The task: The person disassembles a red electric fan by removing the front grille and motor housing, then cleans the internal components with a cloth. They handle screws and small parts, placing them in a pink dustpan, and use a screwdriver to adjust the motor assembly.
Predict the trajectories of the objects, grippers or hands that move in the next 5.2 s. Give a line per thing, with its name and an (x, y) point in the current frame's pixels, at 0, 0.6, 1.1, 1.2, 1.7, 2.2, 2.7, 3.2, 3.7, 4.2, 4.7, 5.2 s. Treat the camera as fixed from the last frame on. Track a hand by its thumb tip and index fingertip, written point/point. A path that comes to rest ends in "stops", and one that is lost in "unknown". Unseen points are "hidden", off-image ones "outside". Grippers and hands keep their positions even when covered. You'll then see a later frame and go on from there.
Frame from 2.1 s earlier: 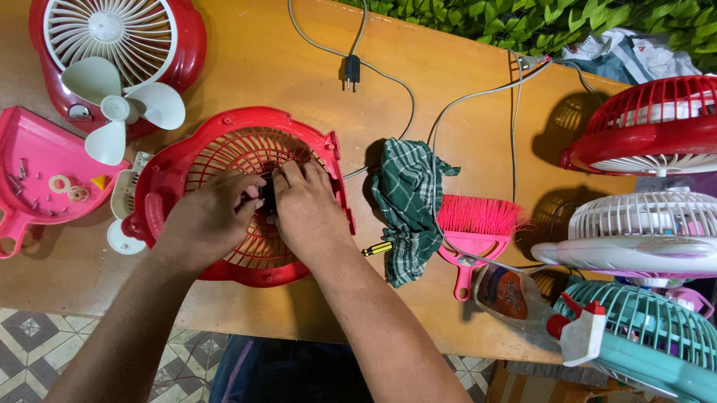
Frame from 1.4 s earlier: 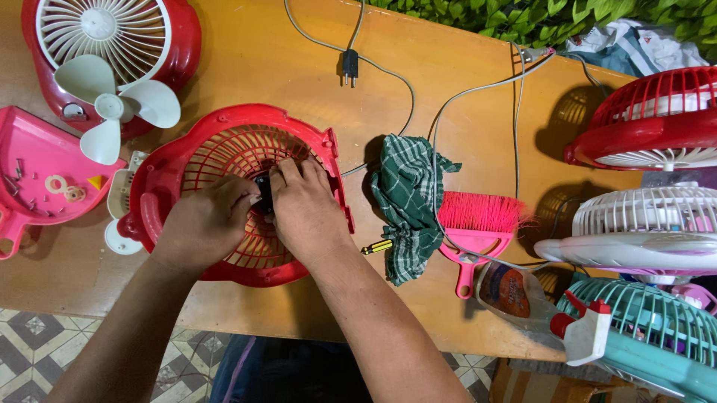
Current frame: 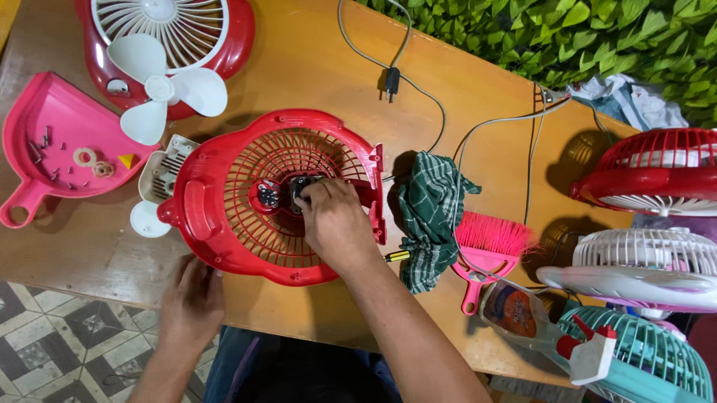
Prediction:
red fan rear housing with motor: (277, 197) (268, 195) (268, 194) (267, 194) (269, 199) (271, 198) (274, 197) (273, 195) (273, 192) (277, 193) (282, 188) (290, 183)
left hand: (217, 270)/(208, 254) (245, 249)/(224, 233) (277, 214)/(289, 176) (279, 216)/(289, 176) (276, 215)/(285, 179) (278, 216)/(283, 185) (283, 215)/(283, 179) (285, 212)/(291, 183) (280, 210)/(284, 198) (288, 207)/(296, 193) (310, 206)/(306, 171) (299, 195)/(300, 188)
right hand: (300, 203)/(307, 199) (300, 204)/(301, 196) (305, 206)/(307, 191) (303, 206)/(307, 191) (298, 215)/(301, 191) (298, 207)/(302, 194) (297, 206)/(296, 196) (302, 202)/(301, 194) (294, 199)/(307, 191) (295, 198)/(306, 189) (381, 260)/(386, 258) (357, 266)/(352, 257)

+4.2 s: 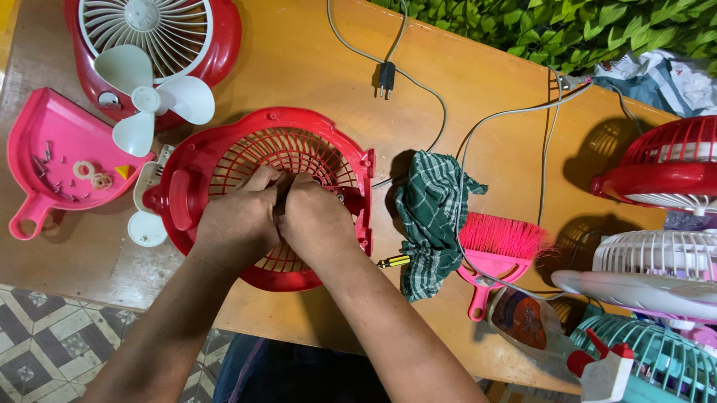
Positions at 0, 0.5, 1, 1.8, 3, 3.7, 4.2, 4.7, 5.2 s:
red fan rear housing with motor: (264, 199) (266, 195) (276, 190) (277, 198) (264, 215) (256, 208) (262, 206) stops
left hand: (276, 213)/(284, 198) (296, 213)/(291, 177) (286, 201)/(288, 193) (268, 184)/(267, 177) (192, 263)/(185, 257) (190, 260)/(186, 252) (189, 260)/(181, 260) (191, 262)/(184, 259) (202, 247)/(211, 253)
right hand: (283, 204)/(294, 194) (371, 268)/(377, 265) (347, 274)/(343, 264) (342, 258)/(340, 274) (283, 225)/(284, 214) (291, 232)/(283, 215) (281, 204)/(284, 201) (300, 194)/(304, 187) (313, 192)/(315, 189)

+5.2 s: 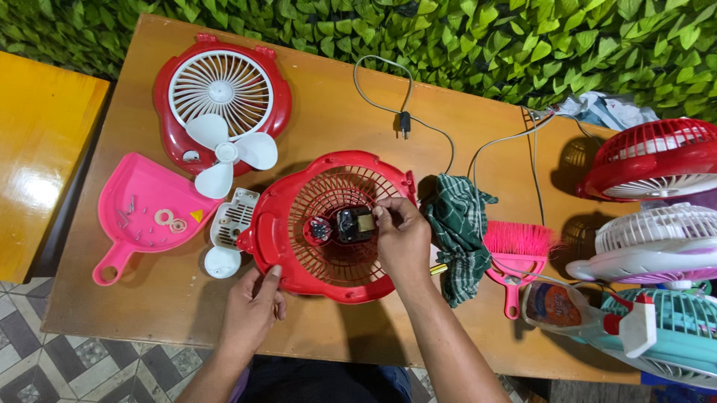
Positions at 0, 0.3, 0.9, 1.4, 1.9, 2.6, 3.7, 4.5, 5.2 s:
red fan rear housing with motor: (334, 226) (330, 227) (332, 226) (335, 227) (335, 227) (338, 224) (342, 223) (349, 211) (352, 213)
left hand: (277, 274)/(282, 282) (276, 268)/(286, 275) (277, 269)/(288, 273) (280, 271)/(290, 279) (281, 271)/(291, 282) (329, 254)/(330, 231) (349, 232)/(352, 211) (343, 219)/(338, 212) (352, 206)/(345, 203)
right hand: (378, 208)/(378, 206) (391, 199)/(391, 197) (426, 196)/(423, 188) (350, 232)/(353, 219) (354, 234)/(357, 231) (354, 234)/(353, 228) (407, 251)/(412, 240) (386, 237)/(380, 220) (358, 231)/(356, 214)

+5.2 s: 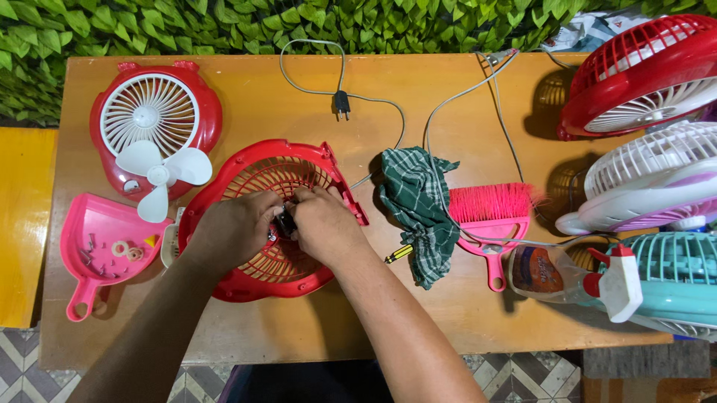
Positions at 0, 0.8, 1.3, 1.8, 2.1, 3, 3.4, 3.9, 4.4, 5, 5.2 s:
red fan rear housing with motor: (270, 219) (275, 223) (267, 227) (260, 231) (263, 233) (259, 234) (262, 231) (260, 230) (256, 232) stops
left hand: (279, 211)/(274, 209) (230, 206)/(242, 205) (99, 232)/(110, 229) (98, 284)/(105, 272) (3, 314)/(21, 306) (141, 355)/(124, 334) (218, 317)/(220, 307) (233, 283)/(249, 299) (224, 310)/(234, 309) (113, 378)/(85, 347) (110, 369)/(85, 340)
right hand: (299, 234)/(294, 217) (298, 238)/(294, 216) (294, 243)/(289, 213) (291, 249)/(287, 217) (288, 250)/(287, 216) (282, 215)/(289, 225) (290, 223)/(290, 242) (288, 234)/(298, 242) (144, 367)/(137, 340) (319, 254)/(319, 240) (303, 245)/(303, 234)

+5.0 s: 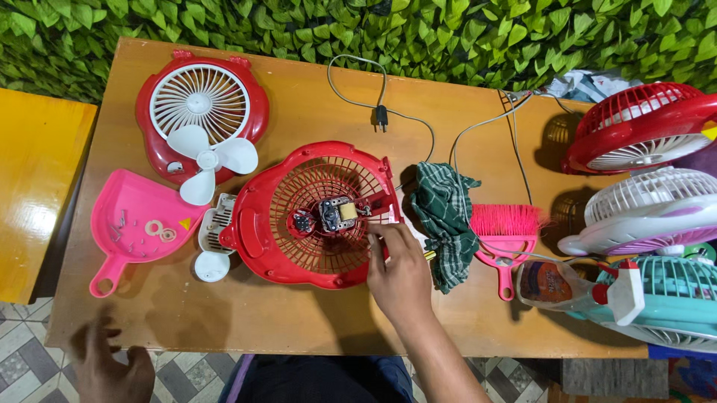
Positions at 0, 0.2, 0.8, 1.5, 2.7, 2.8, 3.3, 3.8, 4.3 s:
left hand: (129, 353)/(106, 318) (130, 342)/(111, 309) (205, 324)/(192, 291) (307, 231)/(307, 230) (329, 221)/(325, 210) (324, 220)/(322, 213) (326, 213)/(331, 201) (322, 215)/(325, 208) (326, 210)/(326, 206)
right hand: (371, 240)/(372, 227) (350, 232)/(351, 222) (330, 218)/(336, 215) (332, 220)/(335, 210) (405, 240)/(411, 235) (396, 249)/(403, 245) (381, 267)/(383, 253) (363, 274)/(362, 265) (372, 274)/(366, 260)

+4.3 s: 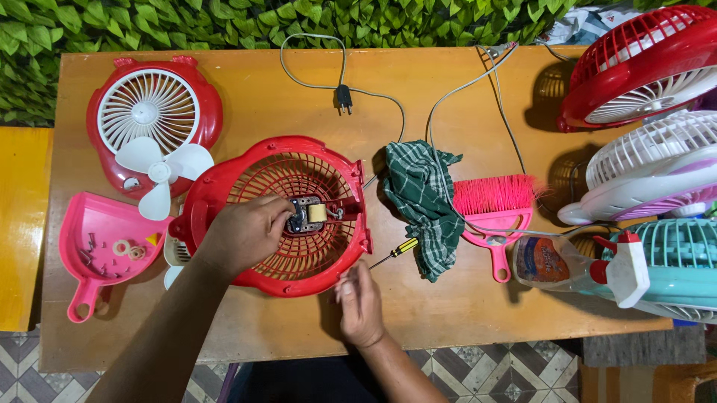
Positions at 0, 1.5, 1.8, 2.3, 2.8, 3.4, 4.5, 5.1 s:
left hand: (288, 216)/(289, 211) (286, 218)/(281, 213) (287, 211)/(283, 210) (297, 238)/(299, 229) (283, 231)/(274, 231) (300, 222)/(294, 221) (311, 220)/(305, 221) (265, 193)/(267, 195)
right hand: (347, 278)/(343, 261) (348, 228)/(358, 201) (349, 226)/(357, 203) (349, 227)/(355, 202) stops

